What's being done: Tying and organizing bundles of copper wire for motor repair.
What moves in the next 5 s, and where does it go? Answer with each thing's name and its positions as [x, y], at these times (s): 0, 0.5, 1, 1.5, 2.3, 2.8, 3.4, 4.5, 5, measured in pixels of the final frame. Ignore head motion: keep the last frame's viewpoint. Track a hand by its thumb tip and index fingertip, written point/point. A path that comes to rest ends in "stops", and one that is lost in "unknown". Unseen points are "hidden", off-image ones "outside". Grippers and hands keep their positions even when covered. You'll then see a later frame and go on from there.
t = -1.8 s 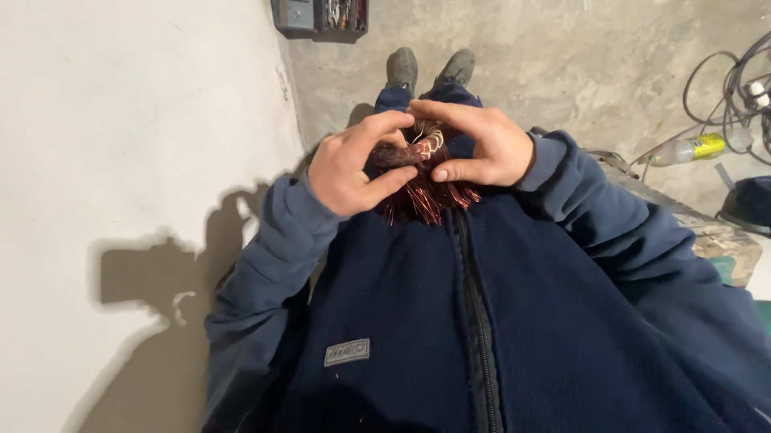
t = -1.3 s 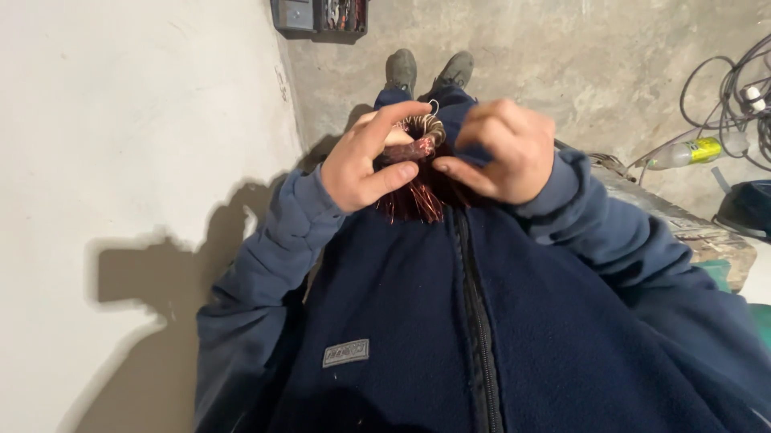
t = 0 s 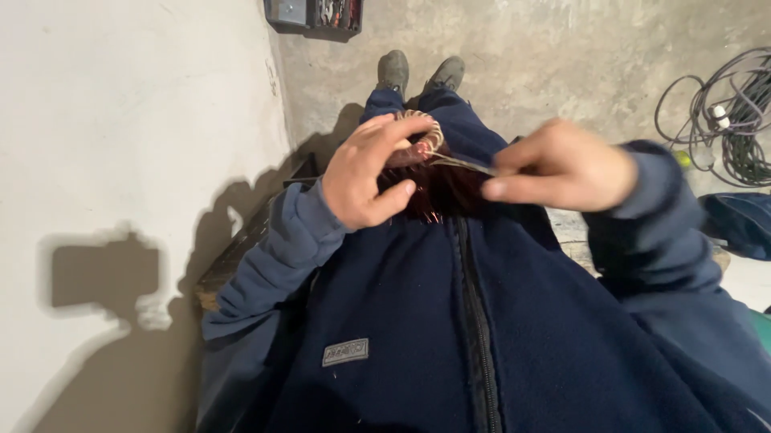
copper wire coil bundle: [419, 161] [418, 161] [416, 160] [421, 164] [411, 168] [415, 169] [421, 167] [432, 169] [447, 170]
white binding string: [464, 164] [447, 147] [438, 186] [472, 193] [441, 196] [440, 182] [473, 149] [477, 141] [445, 112]
left hand: [406, 187]/[425, 120] [424, 168]/[424, 136] [416, 163]/[419, 134] [421, 174]/[422, 143] [409, 176]/[403, 135] [426, 192]/[404, 171] [421, 191]/[408, 176] [438, 196]/[415, 185] [450, 203]/[430, 182]
right hand: [497, 194]/[520, 201] [556, 162]/[524, 189] [479, 258]/[502, 241] [604, 297]/[571, 217] [436, 188]/[427, 158] [436, 164]/[434, 154] [575, 91]/[597, 77] [608, 49]/[572, 96] [414, 4]/[399, 16]

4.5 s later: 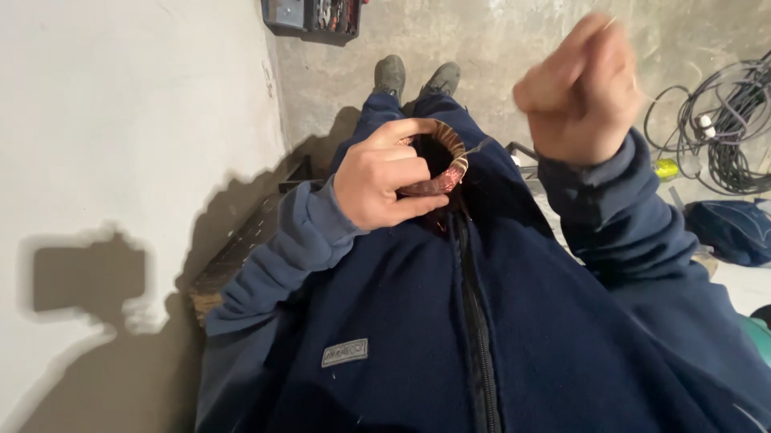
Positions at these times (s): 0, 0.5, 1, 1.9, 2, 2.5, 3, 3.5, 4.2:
copper wire coil bundle: [436, 172] [451, 174] [429, 171] [422, 172] [420, 168] [419, 167] [406, 165] [413, 167] [414, 168]
white binding string: [482, 146] [451, 116] [387, 99] [389, 119] [384, 115] [375, 115] [374, 112] [395, 110] [394, 108]
left hand: [441, 199]/[420, 188] [454, 207]/[435, 185] [429, 200]/[413, 174] [419, 199]/[414, 174] [420, 194]/[414, 168] [412, 189]/[404, 159] [403, 167]/[403, 156] [411, 199]/[415, 159] [409, 197]/[413, 161]
right hand: [613, 60]/[576, 104] [425, 9]/[409, 20] [381, 87]/[366, 49] [442, 174]/[443, 164] [438, 170]/[447, 160] [438, 167]/[447, 133] [423, 179]/[422, 113] [466, 174]/[442, 149] [461, 149]/[424, 151]

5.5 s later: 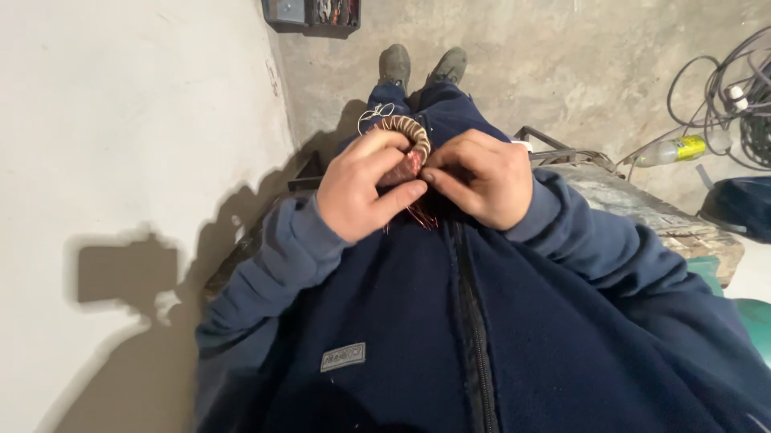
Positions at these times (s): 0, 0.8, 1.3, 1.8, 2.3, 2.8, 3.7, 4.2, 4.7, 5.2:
white binding string: [377, 114] [367, 121] [371, 106] [370, 122] [358, 113] [367, 118] [447, 165] [407, 103] [445, 164] [446, 170]
left hand: [421, 188]/[411, 164] [434, 207]/[411, 174] [397, 195]/[401, 169] [395, 187]/[403, 170] [392, 190]/[406, 168] [400, 185]/[410, 161] [405, 195]/[417, 157] [402, 194]/[411, 155] [404, 196]/[411, 157] [410, 185]/[403, 160]
right hand: [428, 172]/[436, 162] [430, 192]/[431, 182] [451, 190]/[419, 171] [450, 151]/[420, 151] [457, 137]/[442, 138] [452, 124]/[449, 126] [471, 177]/[466, 164] [425, 169]/[448, 163] [528, 133]/[505, 143] [523, 230]/[511, 214]

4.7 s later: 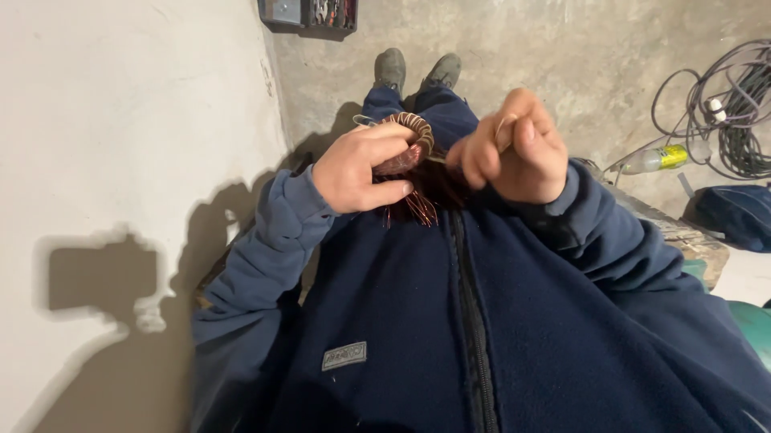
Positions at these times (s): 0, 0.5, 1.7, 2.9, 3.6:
copper wire coil bundle: [412, 162] [415, 159] [425, 171] [419, 166] [424, 160]
white binding string: [448, 160] [451, 165] [465, 179] [444, 176] [451, 178]
left hand: [404, 192]/[412, 154] [411, 182]/[404, 157] [442, 208]/[424, 199] [439, 206]/[418, 193] [440, 210]/[430, 191]
right hand: [531, 130]/[508, 140] [528, 224]/[515, 210] [514, 207]/[509, 161] [460, 182]/[455, 170] [537, 188]/[513, 202]

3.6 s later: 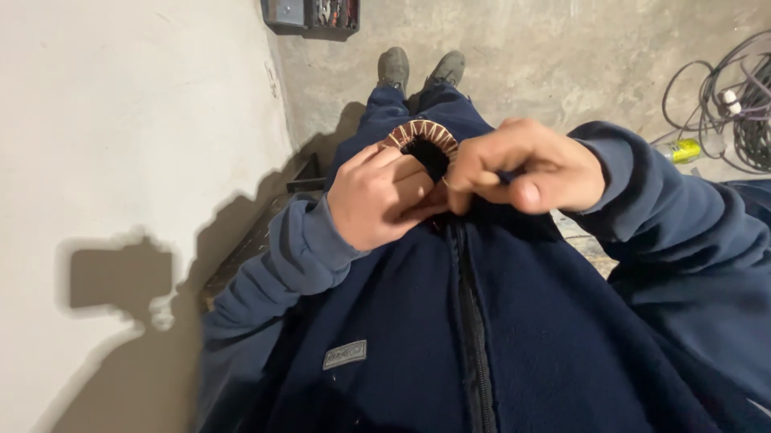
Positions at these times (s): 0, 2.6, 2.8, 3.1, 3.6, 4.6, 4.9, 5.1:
copper wire coil bundle: [422, 162] [444, 171] [420, 170] [420, 163] [412, 160] [405, 159] [399, 166] [408, 165]
white binding string: [446, 182] hidden hidden [469, 183] [441, 148] [413, 121] [405, 144] [420, 148]
left hand: [439, 212]/[428, 193] [450, 215]/[431, 198] [422, 203]/[398, 179] [413, 191]/[396, 170] [406, 190]/[395, 166] [385, 175]/[394, 150] [395, 159]/[387, 163] [405, 161]/[403, 165]

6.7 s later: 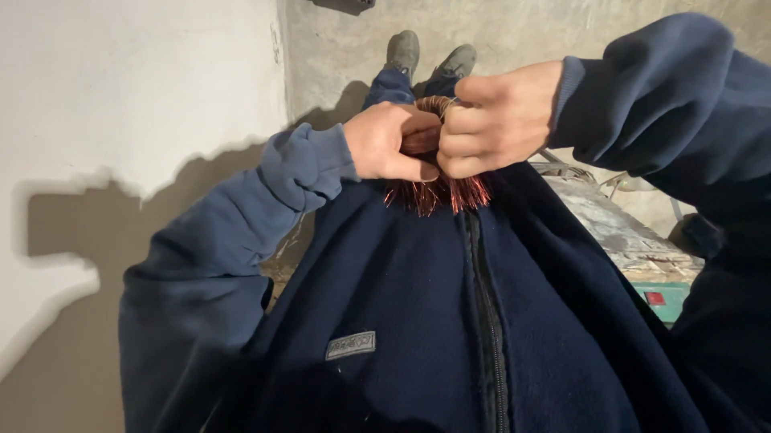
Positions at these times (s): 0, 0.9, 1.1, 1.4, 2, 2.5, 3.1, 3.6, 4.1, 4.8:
white binding string: [451, 106] [467, 115] [457, 105] [456, 103] [432, 95] [450, 147] [458, 149] [489, 145] [485, 183] [459, 150]
left hand: [431, 179]/[432, 152] [432, 172]/[429, 138] [429, 172]/[421, 138] [429, 173]/[426, 136] [429, 177]/[426, 141] [428, 177]/[418, 141] [423, 178]/[423, 140] [435, 170]/[427, 140] [442, 164]/[430, 127] [435, 169]/[437, 123]
right hand: [464, 141]/[449, 138] [460, 162]/[476, 148] [468, 164]/[485, 142] [448, 148]/[466, 139] [452, 190]/[461, 165] [467, 165]/[482, 148] [481, 162]/[489, 148] [630, 161]/[596, 173] [552, 323]/[539, 295] [464, 172]/[478, 148]

